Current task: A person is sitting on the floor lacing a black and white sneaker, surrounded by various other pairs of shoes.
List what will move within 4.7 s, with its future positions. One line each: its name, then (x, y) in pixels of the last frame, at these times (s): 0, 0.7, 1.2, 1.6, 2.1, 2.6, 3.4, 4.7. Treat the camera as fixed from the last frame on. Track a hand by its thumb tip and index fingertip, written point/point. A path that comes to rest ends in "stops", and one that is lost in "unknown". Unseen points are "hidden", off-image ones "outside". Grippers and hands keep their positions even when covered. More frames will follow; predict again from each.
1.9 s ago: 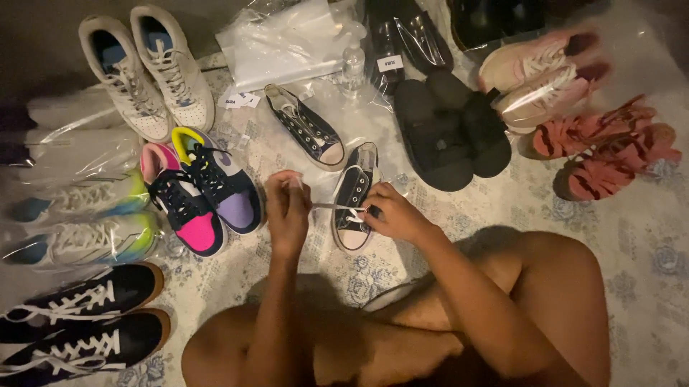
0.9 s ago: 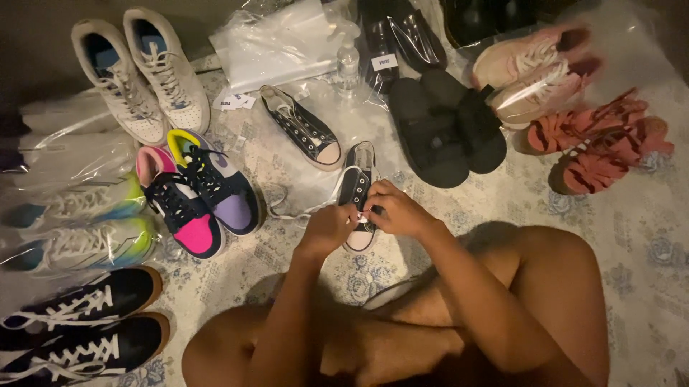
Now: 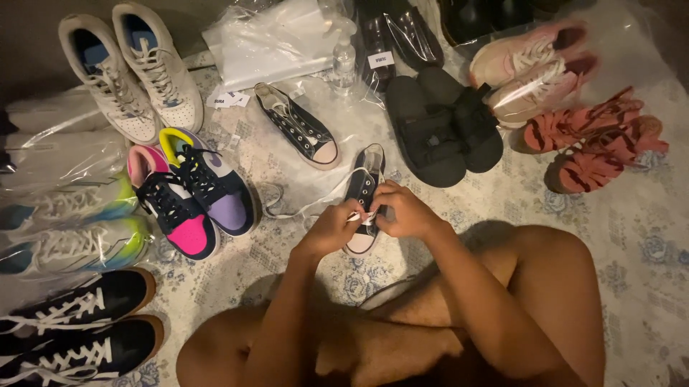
left hand: (358, 219)/(362, 217) (349, 207)/(340, 208) (347, 186)/(342, 198) (369, 199)/(352, 193) (349, 196)/(343, 200) (349, 204)/(359, 190) (368, 215)/(378, 212) (366, 223)/(368, 217)
right hand: (376, 218)/(375, 214) (376, 223)/(372, 209) (374, 199)/(388, 191) (379, 198)/(389, 201) (384, 192)/(392, 195) (383, 219)/(383, 210) (379, 234)/(391, 234) (379, 230)/(371, 211)

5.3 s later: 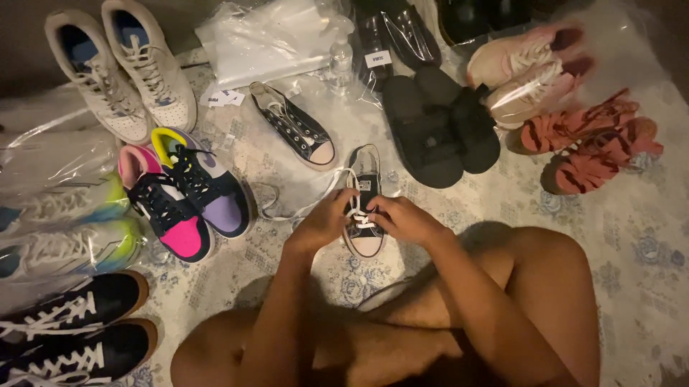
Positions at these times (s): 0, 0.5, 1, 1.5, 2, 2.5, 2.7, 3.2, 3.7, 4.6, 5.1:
white shoelace: (361, 218) (364, 222) (382, 217) (382, 212) (366, 217) (376, 216) (375, 222) (385, 240) (372, 239) (364, 218) (364, 220)
left hand: (349, 221)/(360, 195) (361, 206)/(375, 187) (348, 210)/(356, 197) (363, 209)/(356, 204) (364, 187)/(365, 206) (335, 189)/(341, 197) (331, 213)/(339, 207) (365, 337)/(379, 317) (473, 283)/(470, 241) (349, 216)/(347, 218) (342, 228)/(347, 220)
right hand: (374, 217)/(372, 211) (372, 218)/(369, 215) (413, 202)/(429, 220) (398, 214)/(415, 229) (374, 218)/(373, 220) (426, 208)/(408, 202) (429, 230)/(417, 216) (454, 245)/(442, 232) (269, 286)/(232, 265) (374, 224)/(378, 223) (381, 213)/(382, 217)

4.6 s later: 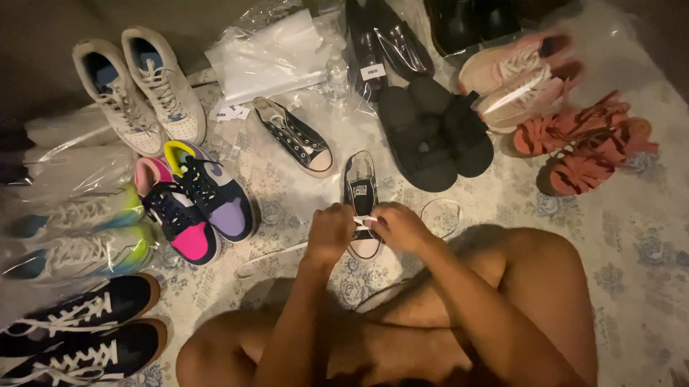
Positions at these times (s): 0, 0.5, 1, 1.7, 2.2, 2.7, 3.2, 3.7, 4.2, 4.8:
left hand: (350, 219)/(347, 221) (342, 231)/(347, 223) (343, 232)/(348, 237) (329, 232)/(332, 227) (328, 230)/(329, 223) (319, 232)/(320, 223) (317, 231)/(320, 224) (354, 228)/(351, 219) (350, 222)/(351, 213) (351, 213)/(353, 217)
right hand: (373, 226)/(376, 226) (379, 215)/(380, 219) (381, 230)/(387, 231) (390, 218)/(392, 218) (392, 216)/(393, 217) (396, 216)/(393, 215) (394, 221)/(392, 219) (365, 231)/(368, 216) (365, 231)/(370, 222) (365, 222)/(363, 221)

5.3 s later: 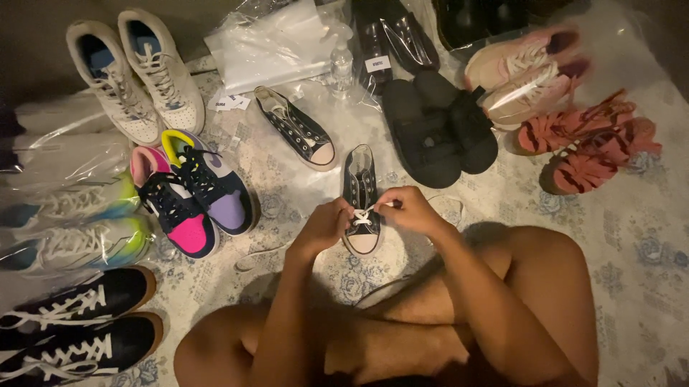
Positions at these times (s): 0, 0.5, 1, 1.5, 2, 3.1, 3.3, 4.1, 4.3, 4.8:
left hand: (350, 213)/(350, 219) (349, 213)/(365, 191) (343, 214)/(357, 200) (352, 214)/(360, 212) (343, 217)/(346, 222) (330, 217)/(340, 230) (328, 191)/(339, 203) (324, 197)/(330, 196) (306, 189)/(312, 186) (285, 184)/(290, 181)
right hand: (380, 211)/(377, 209) (380, 211)/(369, 203) (381, 219)/(374, 210) (381, 214)/(375, 213) (390, 215)/(391, 217) (418, 183)/(424, 197) (434, 185)/(444, 204) (508, 164)/(506, 178) (515, 186)/(510, 199) (539, 248)/(531, 258)

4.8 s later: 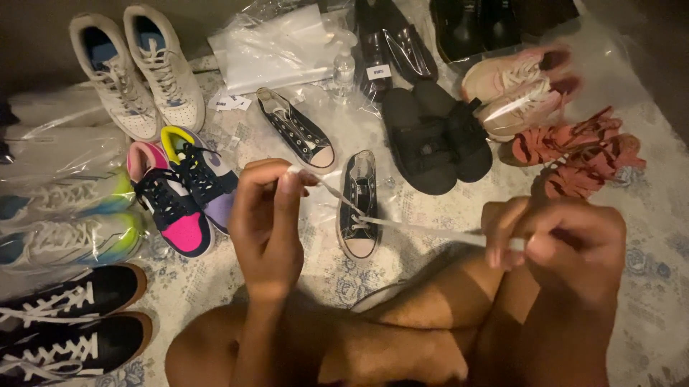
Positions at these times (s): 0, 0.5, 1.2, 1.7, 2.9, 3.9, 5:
white shoelace: (363, 219) (392, 266) (372, 223) (361, 223) (356, 210) (364, 208) (359, 220)
left hand: (295, 179)/(298, 176) (457, 212)/(456, 215) (273, 160)/(287, 155) (213, 198)/(228, 206) (271, 193)/(280, 199) (313, 183)/(315, 188) (354, 198)/(354, 199)
right hand: (535, 246)/(527, 255) (417, 286)/(419, 299) (545, 321)/(542, 308) (431, 231)/(440, 229) (399, 220)/(396, 224) (394, 220)/(390, 225) (363, 217)/(355, 195)

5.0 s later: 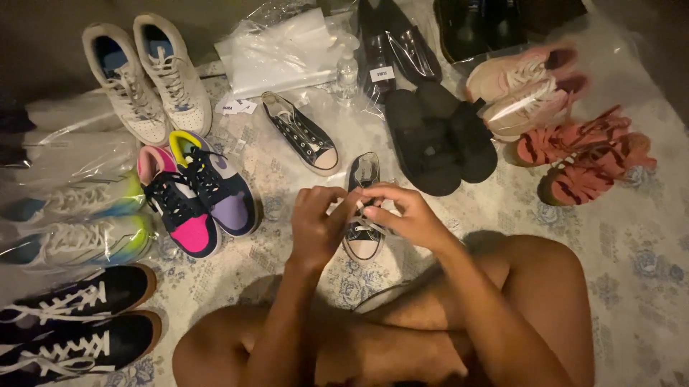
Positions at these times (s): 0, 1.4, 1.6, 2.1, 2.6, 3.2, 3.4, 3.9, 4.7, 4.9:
black and white canvas sneaker: (364, 207) (364, 207) (364, 207) (364, 207) (364, 207) (364, 204) (365, 206) (384, 205) (370, 202) (370, 203)
white shoelace: (363, 218) (358, 218) (358, 229) (360, 210) (365, 221) (371, 225) (371, 226) (378, 280) stops
left hand: (358, 197)/(358, 198) (261, 171)/(251, 168) (323, 185)/(319, 186) (295, 174)/(293, 179) (268, 172)/(255, 169) (360, 196)/(352, 206) (353, 190)/(353, 198) (392, 207)/(346, 167) (376, 223)/(337, 181) (344, 197)/(340, 190)
right hand: (367, 216)/(359, 194) (422, 251)/(411, 237) (390, 239)/(382, 195) (412, 235)/(413, 247) (429, 249)/(423, 250) (364, 198)/(384, 186) (356, 198)/(380, 184) (397, 198)/(389, 191) (360, 215)/(375, 183) (355, 218)/(374, 184)

